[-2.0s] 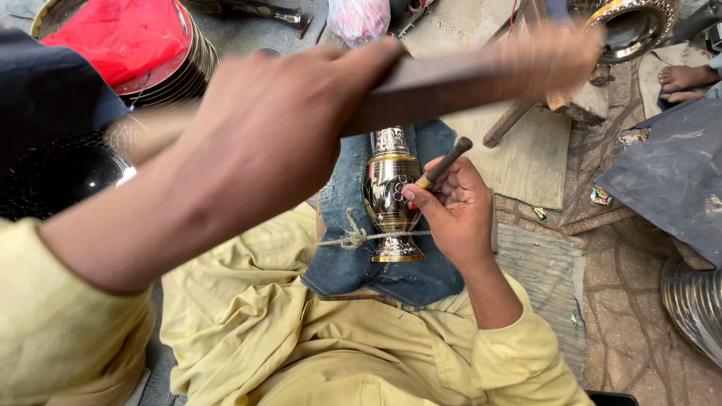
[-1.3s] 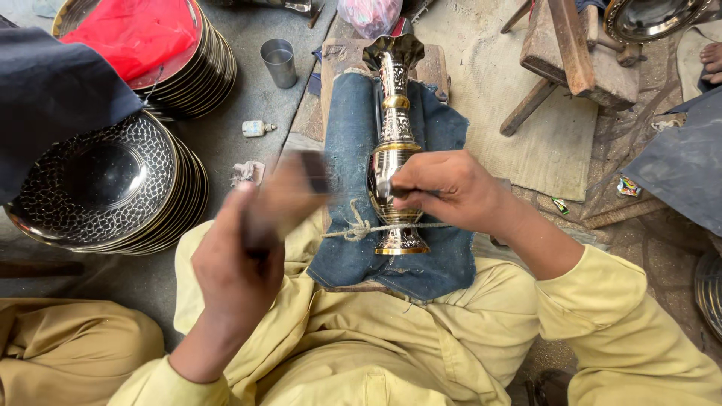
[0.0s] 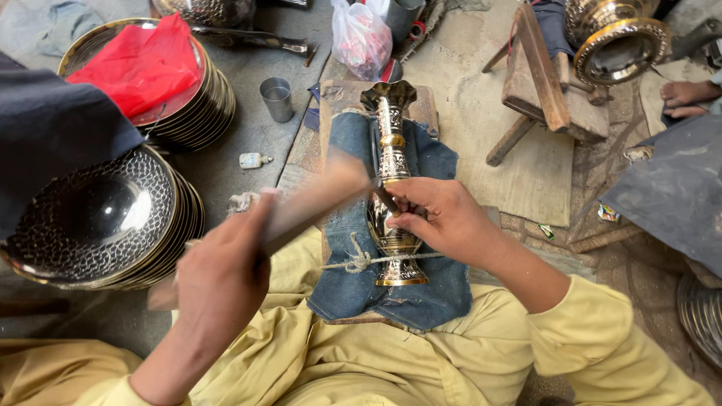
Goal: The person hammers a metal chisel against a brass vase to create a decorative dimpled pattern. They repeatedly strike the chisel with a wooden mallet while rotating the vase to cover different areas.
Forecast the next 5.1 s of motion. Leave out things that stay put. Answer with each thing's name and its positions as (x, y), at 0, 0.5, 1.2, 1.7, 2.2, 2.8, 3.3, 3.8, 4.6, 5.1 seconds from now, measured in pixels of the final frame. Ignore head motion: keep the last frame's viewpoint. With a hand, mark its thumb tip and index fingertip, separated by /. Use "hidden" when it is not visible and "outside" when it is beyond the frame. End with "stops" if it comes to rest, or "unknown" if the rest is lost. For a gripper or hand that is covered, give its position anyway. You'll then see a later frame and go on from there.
wooden mallet stick: (265, 235) (267, 162) (332, 150) (267, 221) (284, 259) (265, 256) (263, 184) (272, 134) (316, 146) (279, 234)
metal chisel: (389, 203) (448, 211) (437, 201) (395, 205) (378, 204) (363, 217) (394, 194) (462, 210) (442, 195) (394, 206)
left hand: (256, 252)/(268, 195) (313, 158)/(342, 133) (301, 165)/(348, 101) (255, 242)/(276, 178) (291, 284)/(279, 225) (269, 265)/(253, 223) (267, 219)/(261, 147) (335, 150)/(344, 127) (293, 163)/(330, 86) (272, 257)/(277, 199)
right hand: (389, 222)/(383, 193) (411, 217)/(439, 208) (409, 217)/(425, 203) (390, 224)/(395, 200) (381, 222)/(372, 194) (378, 231)/(360, 209) (394, 219)/(395, 186) (424, 214)/(452, 208) (415, 215)/(430, 200) (392, 224)/(391, 196)

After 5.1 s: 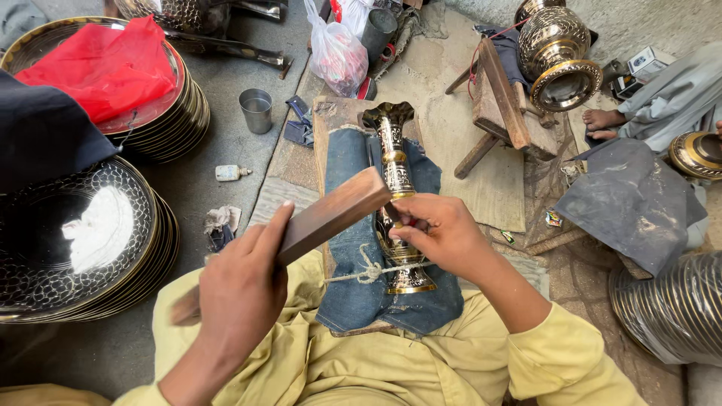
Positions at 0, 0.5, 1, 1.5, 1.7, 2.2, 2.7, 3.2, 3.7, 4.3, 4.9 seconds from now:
wooden mallet stick: (284, 242) (345, 213) (370, 209) (274, 252) (247, 256) (263, 206) (298, 125) (318, 122) (376, 96) (331, 114) (305, 165)
metal chisel: (394, 215) (438, 166) (441, 171) (382, 199) (377, 204) (381, 204) (401, 194) (424, 198) (442, 217) (428, 201) (396, 197)
left hand: (275, 267)/(284, 208) (367, 231)/(355, 190) (383, 238)/(373, 192) (265, 273)/(281, 209) (251, 270)/(265, 211) (256, 224)/(273, 162) (298, 159)/(310, 97) (354, 130)/(376, 122) (422, 145)/(423, 137) (385, 125)/(399, 114) (292, 189)/(309, 126)
right hand: (393, 232)/(390, 207) (417, 165)/(426, 160) (421, 180)/(434, 164) (384, 222)/(381, 203) (384, 222)/(370, 200) (386, 220)/(380, 191) (395, 215)/(392, 191) (401, 213)/(419, 196) (411, 214)/(434, 211) (401, 211)/(419, 203) (389, 220)/(391, 200)

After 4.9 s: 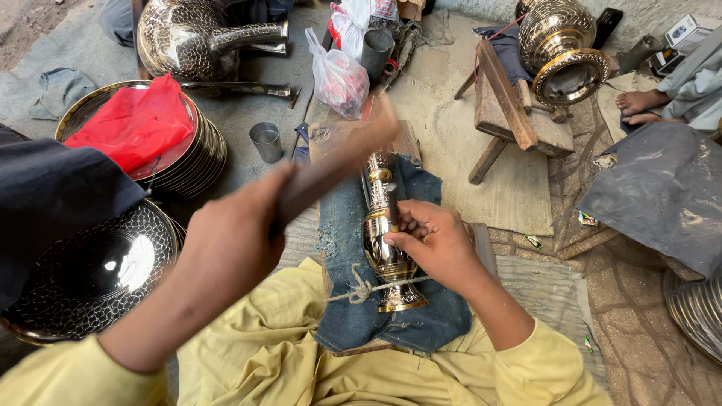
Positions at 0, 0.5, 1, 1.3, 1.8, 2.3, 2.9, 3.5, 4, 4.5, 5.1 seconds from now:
wooden mallet stick: (288, 197) (283, 280) (241, 264) (264, 207) (342, 112) (342, 119) (395, 119) (268, 147) (283, 291) (246, 242) (322, 134)
metal chisel: (394, 214) (375, 212) (370, 225) (380, 207) (420, 197) (439, 213) (445, 219) (423, 199) (384, 207) (380, 211) (421, 197)
left hand: (278, 222)/(287, 159) (278, 300)/(283, 243) (249, 270)/(228, 227) (260, 232)/(263, 170) (331, 136)/(365, 82) (403, 134)/(410, 129) (447, 163)/(448, 153) (316, 153)/(333, 142) (279, 309)/(286, 252) (260, 262)/(258, 202) (320, 152)/(351, 108)
right hand: (388, 239)/(389, 217) (384, 234)/(364, 207) (383, 239)/(361, 217) (385, 229)/(375, 199) (401, 216)/(412, 192) (408, 218)/(432, 213) (411, 222)/(435, 214) (400, 216)/(412, 200) (393, 230)/(374, 211) (394, 229)/(374, 212) (401, 216)/(410, 197)

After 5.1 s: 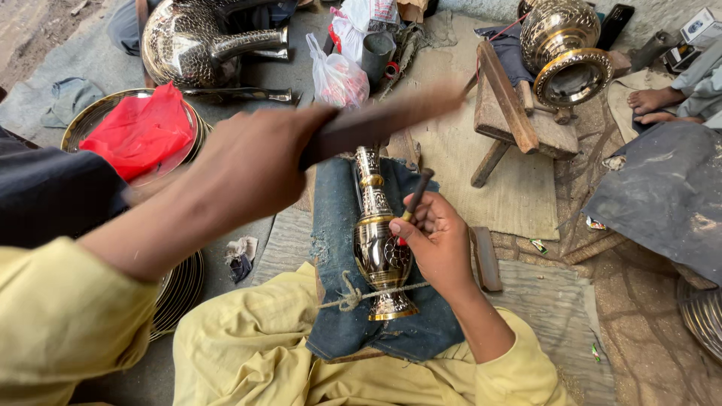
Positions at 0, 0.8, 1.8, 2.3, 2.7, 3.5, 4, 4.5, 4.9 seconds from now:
wooden mallet stick: (305, 141) (329, 130) (347, 121) (271, 214) (292, 269) (298, 193) (385, 185) (422, 218) (333, 168)
metal chisel: (414, 203) (437, 218) (419, 204) (390, 204) (392, 234) (450, 253) (448, 254) stops
left hand: (302, 159)/(334, 113) (397, 165)/(403, 157) (351, 127)/(386, 100) (270, 223)/(286, 166) (285, 277)/(285, 238) (345, 206)/(361, 180) (450, 241)/(462, 211) (445, 246)/(449, 218) (385, 219)/(408, 182)
right hand: (393, 222)/(403, 202) (406, 225)/(426, 218) (396, 226)/(409, 202) (389, 227)/(381, 203) (399, 245)/(398, 236) (419, 249)/(443, 248) (411, 249)/(439, 235) (409, 247)/(435, 239) (412, 251)/(435, 256)

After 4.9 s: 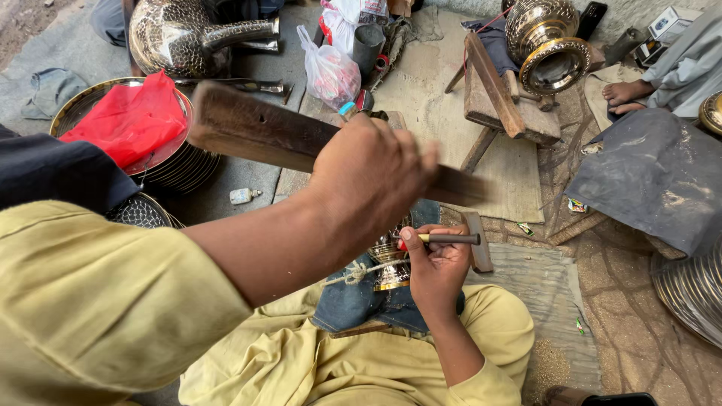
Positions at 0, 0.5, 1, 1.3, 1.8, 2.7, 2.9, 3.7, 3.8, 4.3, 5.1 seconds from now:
wooden mallet stick: (338, 152) (325, 181) (298, 213) (265, 243) (274, 305) (354, 156) (327, 169) (249, 294) (284, 297) (311, 310) (250, 297)
metal chisel: (440, 239) (424, 230) (401, 218) (385, 217) (368, 246) (418, 210) (408, 207) (354, 230) (354, 241) (347, 232) (354, 228)
left hand: (388, 199)/(408, 164) (379, 202)/(417, 155) (282, 230)/(314, 162) (268, 255)/(288, 190) (288, 305)/(267, 266) (339, 169)/(374, 119) (306, 181)/(348, 127) (286, 296)/(251, 255) (289, 311)/(255, 272) (313, 339)/(297, 276) (276, 297)/(243, 253)
right hand: (409, 236)/(431, 240) (400, 234)/(417, 230) (387, 236)/(394, 222) (379, 237)/(382, 221) (382, 259)/(367, 245) (391, 221)/(412, 214) (386, 220)/(403, 213) (370, 250)/(357, 229) (371, 255)/(355, 236) (369, 249)/(340, 224) (371, 246)/(355, 222)

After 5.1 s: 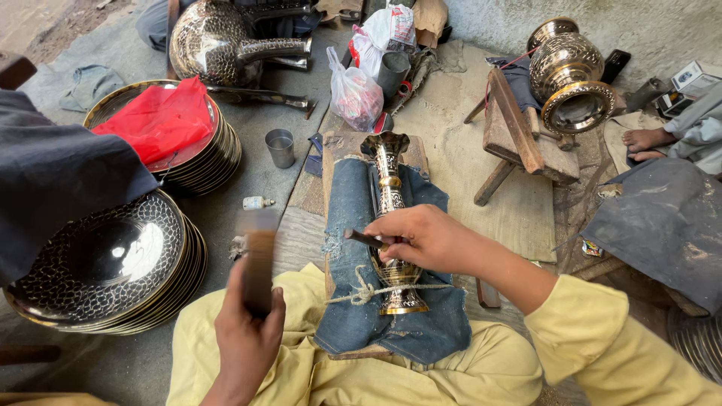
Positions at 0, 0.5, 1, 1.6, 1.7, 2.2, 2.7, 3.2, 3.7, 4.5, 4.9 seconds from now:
wooden mallet stick: (256, 295) (276, 202) (336, 167) (275, 220) (269, 223) (289, 288) (266, 289) (266, 251) (286, 197) (277, 170) (269, 224)
metal chisel: (368, 240) (437, 224) (433, 234) (390, 218) (380, 216) (363, 235) (363, 230) (374, 218) (428, 215) (414, 208) (385, 208)
left hand: (281, 299)/(256, 251) (306, 198)/(337, 170) (366, 180)/(389, 163) (271, 236)/(293, 179) (276, 251)/(282, 187) (292, 305)/(280, 253) (293, 294)/(268, 259) (278, 264)/(269, 212) (302, 197)/(325, 182) (293, 177)/(327, 141) (271, 233)/(283, 177)
right hand: (383, 260)/(369, 234) (408, 234)/(428, 227) (404, 240)/(425, 237) (385, 241)/(390, 221) (380, 239)/(383, 216) (377, 257)/(364, 232) (381, 253)/(363, 229) (384, 242)/(375, 214) (403, 224)/(423, 216) (395, 228)/(405, 216) (382, 235)/(387, 216)

